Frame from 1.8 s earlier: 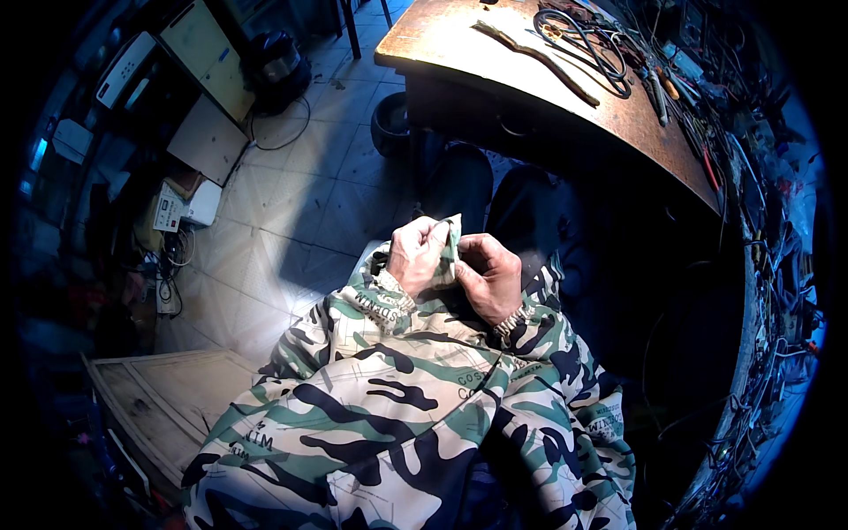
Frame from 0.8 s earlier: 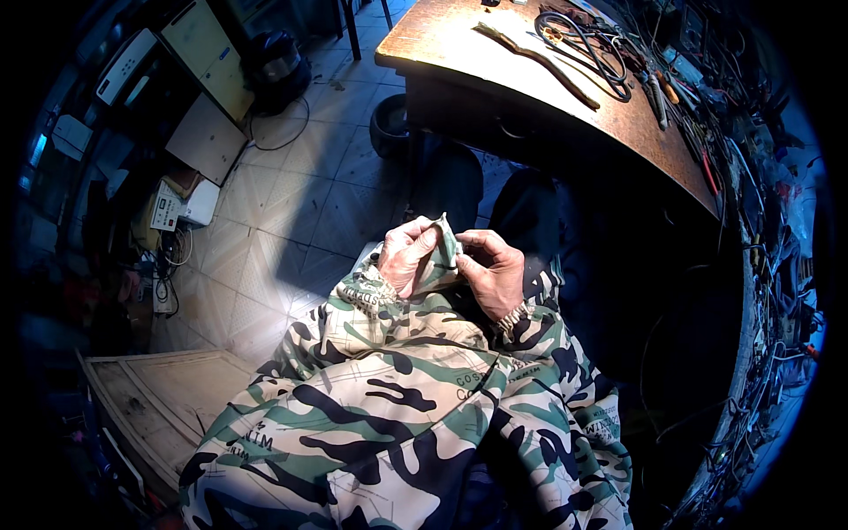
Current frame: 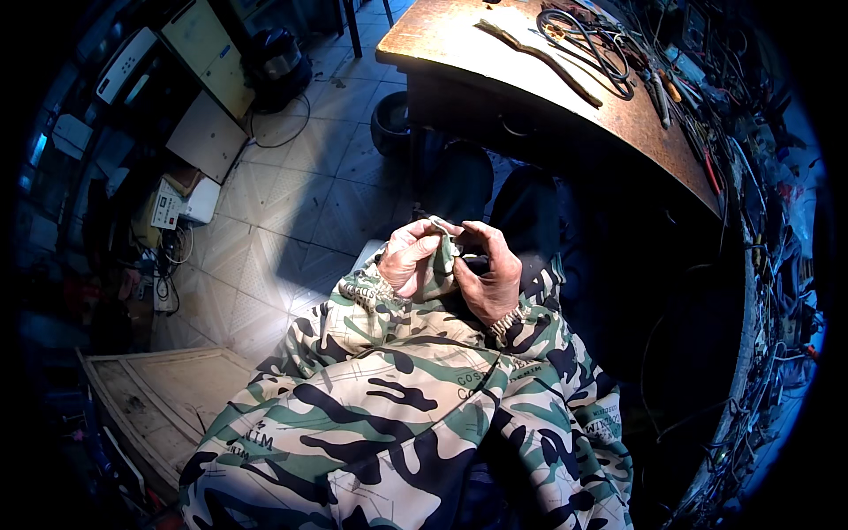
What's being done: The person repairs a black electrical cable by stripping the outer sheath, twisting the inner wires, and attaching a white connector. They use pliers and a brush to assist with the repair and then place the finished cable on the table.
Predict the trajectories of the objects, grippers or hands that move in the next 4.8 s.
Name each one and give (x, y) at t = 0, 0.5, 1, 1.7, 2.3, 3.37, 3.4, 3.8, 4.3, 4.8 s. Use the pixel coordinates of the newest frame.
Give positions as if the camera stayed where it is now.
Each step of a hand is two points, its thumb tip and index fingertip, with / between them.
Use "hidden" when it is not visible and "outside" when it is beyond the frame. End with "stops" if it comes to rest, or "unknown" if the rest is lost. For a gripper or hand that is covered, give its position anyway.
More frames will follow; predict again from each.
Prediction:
small white connector: (456, 249) (466, 241) (466, 237) (471, 234) (475, 232) (479, 230) (476, 230) (475, 230) (473, 230) (466, 236)
left hand: (438, 237)/(452, 227) (444, 240)/(450, 228) (438, 233)/(451, 219) (469, 244)/(467, 232) (427, 210)/(450, 215) (445, 225)/(446, 207) (446, 225)/(448, 208) (467, 239)/(466, 226) (460, 234)/(460, 217) (451, 240)/(448, 234)
right hand: (459, 255)/(470, 224) (459, 250)/(464, 228) (463, 249)/(465, 225) (466, 253)/(470, 232) (470, 244)/(475, 223) (480, 238)/(478, 221) (478, 238)/(477, 222) (478, 244)/(477, 228) (472, 244)/(472, 221) (464, 257)/(461, 233)

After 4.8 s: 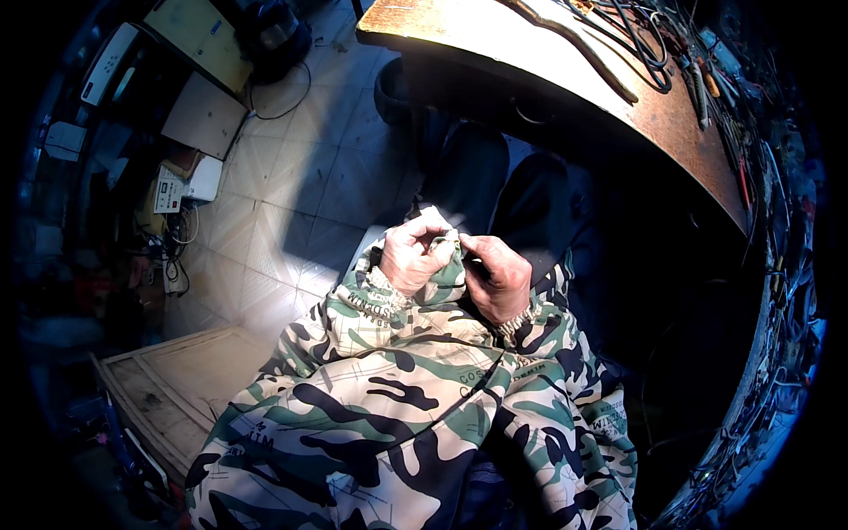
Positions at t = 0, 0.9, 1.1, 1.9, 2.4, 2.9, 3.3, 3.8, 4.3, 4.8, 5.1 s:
small white connector: (470, 240) (454, 252) (461, 249) hidden hidden hidden (455, 260) (455, 263) hidden hidden hidden
left hand: (454, 242)/(452, 235) (434, 250)/(439, 241) (421, 237)/(435, 227) (450, 268)/(452, 250) (448, 281)/(452, 262) (445, 275)/(454, 256) (444, 275)/(450, 246) (450, 274)/(445, 255) (445, 276)/(444, 258) stops
right hand: (468, 262)/(465, 238) (460, 266)/(464, 243) (460, 262)/(466, 239) (462, 271)/(458, 248) (462, 280)/(454, 259) (463, 277)/(456, 256) (461, 273)/(455, 249) (465, 268)/(454, 255) (466, 273)/(452, 263) stops

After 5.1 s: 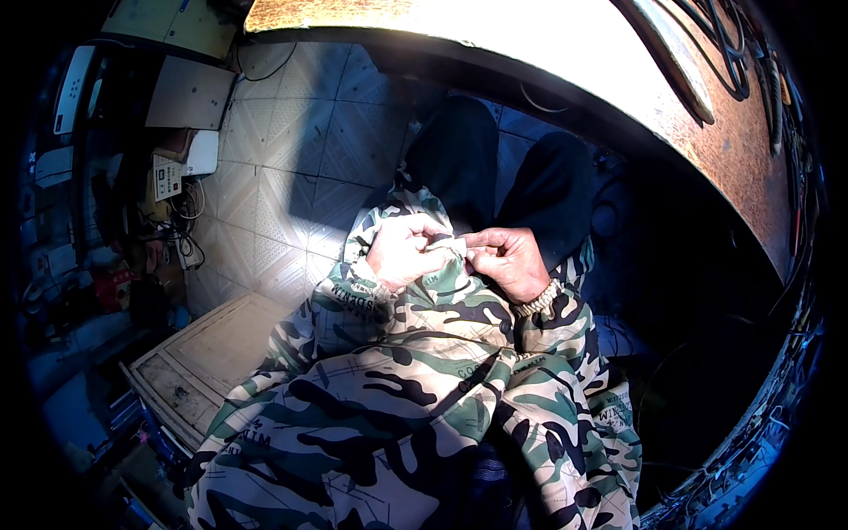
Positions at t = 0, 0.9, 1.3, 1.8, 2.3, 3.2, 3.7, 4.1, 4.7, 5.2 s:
left hand: (449, 255)/(450, 236) (446, 246)/(450, 227) (445, 244)/(445, 227) (456, 233)/(453, 228) (443, 222)/(452, 226) (437, 254)/(450, 217) (447, 271)/(458, 227) (451, 270)/(461, 222) (450, 234)/(457, 227) outside
right hand: (471, 255)/(457, 244) (465, 253)/(458, 231) (474, 245)/(462, 231) (461, 244)/(451, 237) (467, 243)/(450, 239) (466, 255)/(467, 227) (472, 257)/(475, 227) (468, 251)/(473, 227) (477, 261)/(484, 243) unknown

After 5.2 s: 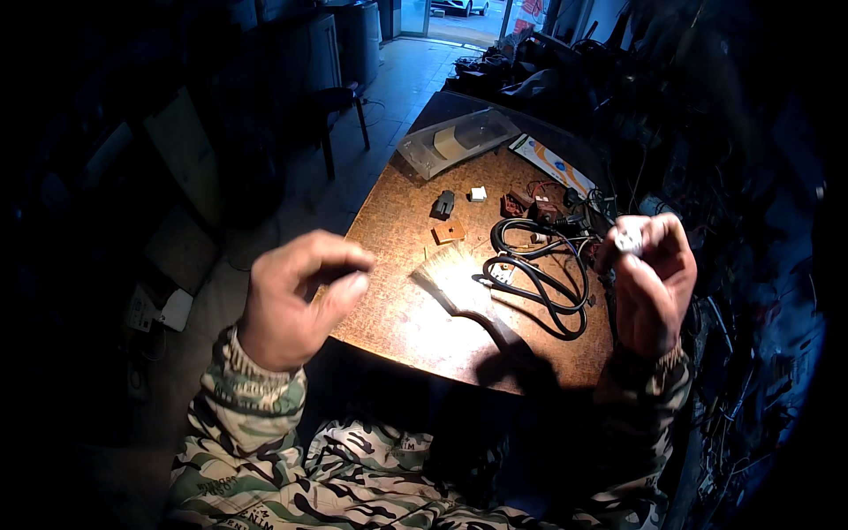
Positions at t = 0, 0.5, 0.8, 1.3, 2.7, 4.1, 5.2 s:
small white connector: (628, 240) (573, 213) (592, 211) (576, 209) (569, 214) (554, 217) (536, 190)
dark red-brown plug housing: (514, 204) (514, 204) (514, 204) (514, 204) (502, 202) (538, 237) (511, 217)
left hand: (361, 282)/(365, 265) (431, 172)/(421, 170) (456, 205)/(446, 195) (466, 212)/(460, 199) (500, 214)/(495, 178) (538, 250)/(546, 212) (530, 184)/(547, 190)
right hand: (617, 262)/(637, 244) (566, 217)/(572, 203) (586, 212)/(591, 201) (577, 207)/(570, 207) (568, 215)/(564, 208) (565, 218)/(555, 212) (589, 200)/(556, 205)

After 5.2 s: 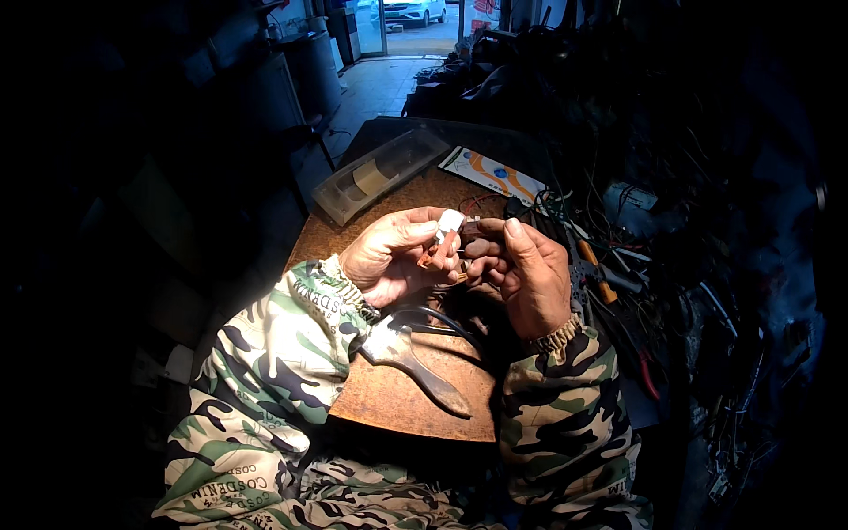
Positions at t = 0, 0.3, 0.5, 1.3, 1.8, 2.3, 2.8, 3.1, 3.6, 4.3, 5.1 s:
small white connector: (449, 223) (413, 184) (407, 184) (424, 204) (340, 148) (423, 200) (437, 221) (445, 227) (388, 190) (445, 235) (446, 229)
dark red-brown plug housing: (437, 252) (397, 211) (389, 211) (466, 251) (431, 228) (431, 228) (431, 228) (431, 228) (431, 228) hidden hidden
orange slotted plug housing: (429, 307) (429, 307) (429, 307) (429, 307) (429, 307) (433, 271) (467, 246) (474, 243) (444, 264) (455, 238) (454, 239)
left hand: (435, 219)/(466, 217) (398, 196)/(432, 184) (392, 200)/(424, 182) (426, 193)/(430, 192) (335, 140)/(349, 136) (413, 189)/(424, 186) (426, 213)/(436, 207) (431, 216)/(442, 212) (382, 181)/(394, 176) (437, 227)/(447, 224) (448, 229)/(449, 218)
right hand: (513, 222)/(481, 231) (495, 232)/(473, 248) (492, 235)/(471, 250) (479, 255)/(480, 242) (477, 307)/(433, 275) (448, 296)/(445, 257) (470, 266)/(477, 237) (473, 264)/(480, 235) (455, 279)/(457, 252) (467, 263)/(471, 228) (471, 262)/(468, 232)

